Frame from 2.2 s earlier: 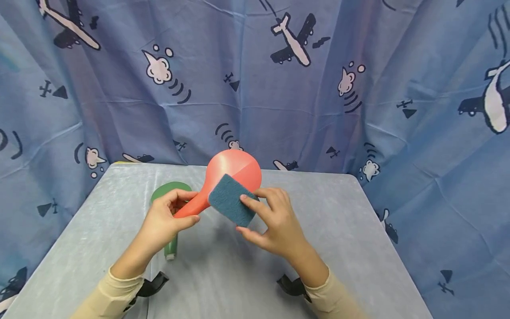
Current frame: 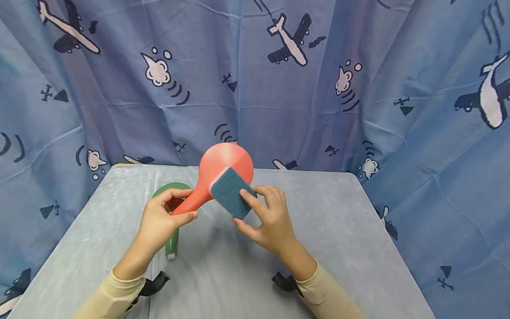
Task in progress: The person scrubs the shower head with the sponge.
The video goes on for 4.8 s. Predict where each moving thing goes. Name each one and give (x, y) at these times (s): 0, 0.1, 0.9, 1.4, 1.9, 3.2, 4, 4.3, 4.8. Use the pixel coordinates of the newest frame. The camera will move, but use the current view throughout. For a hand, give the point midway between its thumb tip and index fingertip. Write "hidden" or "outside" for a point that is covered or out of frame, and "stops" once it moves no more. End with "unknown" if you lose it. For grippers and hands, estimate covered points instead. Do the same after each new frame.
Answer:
coral red shower head: (211, 181) (210, 179) (222, 190) (224, 193) (237, 174) (233, 202) (230, 198) (231, 171) (223, 190)
pink and teal sponge: (233, 192) (232, 193) (265, 173) (259, 176) (233, 196) (256, 178) (271, 169) (233, 197) (258, 175)
left hand: (205, 203) (206, 202) (210, 209) (214, 212) (216, 213) (221, 217) (217, 214) (214, 211) (213, 209)
right hand: (250, 202) (249, 203) (272, 185) (269, 188) (250, 205) (267, 188) (279, 179) (251, 205) (269, 188)

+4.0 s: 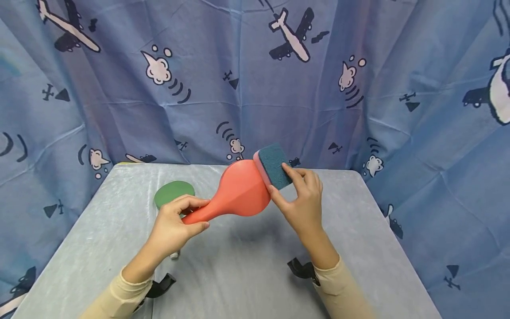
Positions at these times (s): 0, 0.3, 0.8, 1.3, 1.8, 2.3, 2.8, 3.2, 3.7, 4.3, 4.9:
coral red shower head: (231, 197) (232, 170) (224, 189) (223, 186) (217, 181) (216, 177) (211, 184) (207, 191) (205, 198) (204, 204) (216, 200)
pink and teal sponge: (273, 167) (234, 196) (260, 174) (269, 170) (267, 172) (237, 195) (232, 197) (233, 195) (231, 197) (234, 202) (264, 188)
left hand: (218, 213) (215, 211) (214, 209) (213, 208) (211, 205) (212, 201) (213, 202) (211, 202) (213, 206) (213, 209) (212, 214)
right hand: (281, 178) (252, 204) (271, 187) (277, 183) (276, 186) (253, 205) (250, 206) (250, 206) (248, 208) (255, 210) (281, 201)

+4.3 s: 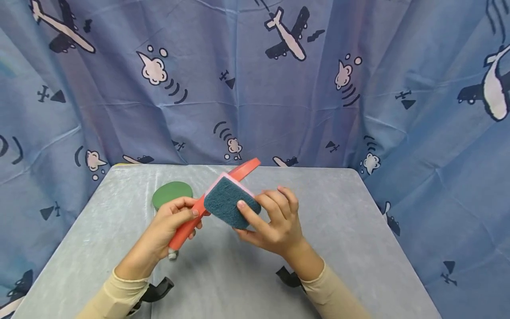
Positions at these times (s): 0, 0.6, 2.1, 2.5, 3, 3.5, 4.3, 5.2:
coral red shower head: (202, 204) (214, 199) (226, 195) (224, 194) (221, 197) (221, 200) (224, 198) (223, 195)
pink and teal sponge: (231, 201) (261, 187) (279, 170) (277, 168) (269, 168) (270, 169) (277, 166) (257, 180)
left hand: (210, 209) (209, 214) (216, 220) (214, 214) (209, 216) (213, 212) stops
right hand: (252, 210) (277, 199) (299, 180) (295, 176) (287, 174) (287, 174) (289, 175) (266, 192)

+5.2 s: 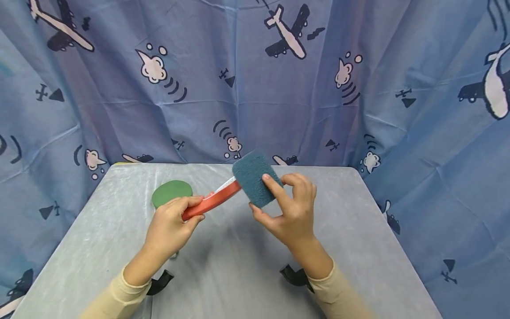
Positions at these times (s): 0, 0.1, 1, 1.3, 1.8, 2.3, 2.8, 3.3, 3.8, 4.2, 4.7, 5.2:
coral red shower head: (223, 194) (222, 194) (218, 195) (233, 180) (219, 201) (223, 195) (230, 198) (228, 185) (224, 185) (222, 192) stops
pink and teal sponge: (257, 179) (264, 174) (244, 185) (226, 201) (242, 190) (268, 171) (280, 163) (285, 167) (271, 175) (279, 164) (271, 169) (258, 178)
left hand: (212, 209) (212, 209) (210, 210) (212, 212) (214, 212) (210, 210) (214, 213) (205, 203) (214, 211) (220, 211) (221, 214) (220, 217)
right hand: (266, 191) (269, 188) (253, 200) (243, 210) (255, 201) (282, 180) (299, 170) (299, 178) (287, 191) (288, 180) (280, 185) (270, 192)

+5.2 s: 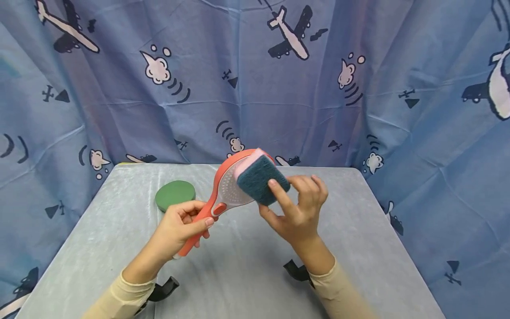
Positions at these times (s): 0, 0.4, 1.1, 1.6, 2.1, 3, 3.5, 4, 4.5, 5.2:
coral red shower head: (227, 191) (229, 176) (228, 190) (223, 184) (221, 180) (217, 183) (212, 179) (207, 175) (205, 172) (207, 182)
pink and teal sponge: (261, 178) (239, 198) (261, 177) (244, 197) (241, 199) (279, 169) (263, 178) (256, 190) (246, 199) (243, 194)
left hand: (223, 216) (224, 218) (222, 218) (221, 217) (219, 215) (214, 214) (211, 209) (207, 206) (211, 204) (215, 205)
right hand: (273, 191) (261, 204) (274, 190) (264, 203) (261, 206) (286, 185) (277, 193) (273, 200) (264, 208) (257, 206)

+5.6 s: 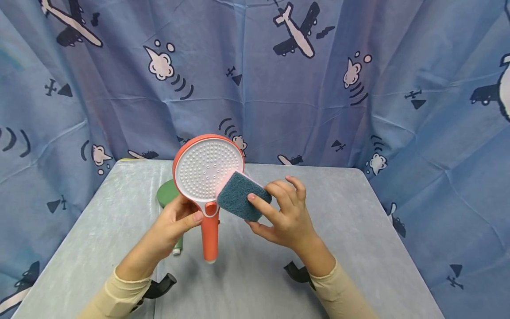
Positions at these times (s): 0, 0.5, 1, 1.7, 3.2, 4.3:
pink and teal sponge: (243, 196) (238, 198) (236, 198) (248, 184) (291, 159) (243, 191)
left hand: (215, 201) (212, 201) (212, 201) (200, 189) (198, 190) (207, 193)
right hand: (258, 208) (255, 209) (253, 208) (260, 195) (299, 170) (255, 202)

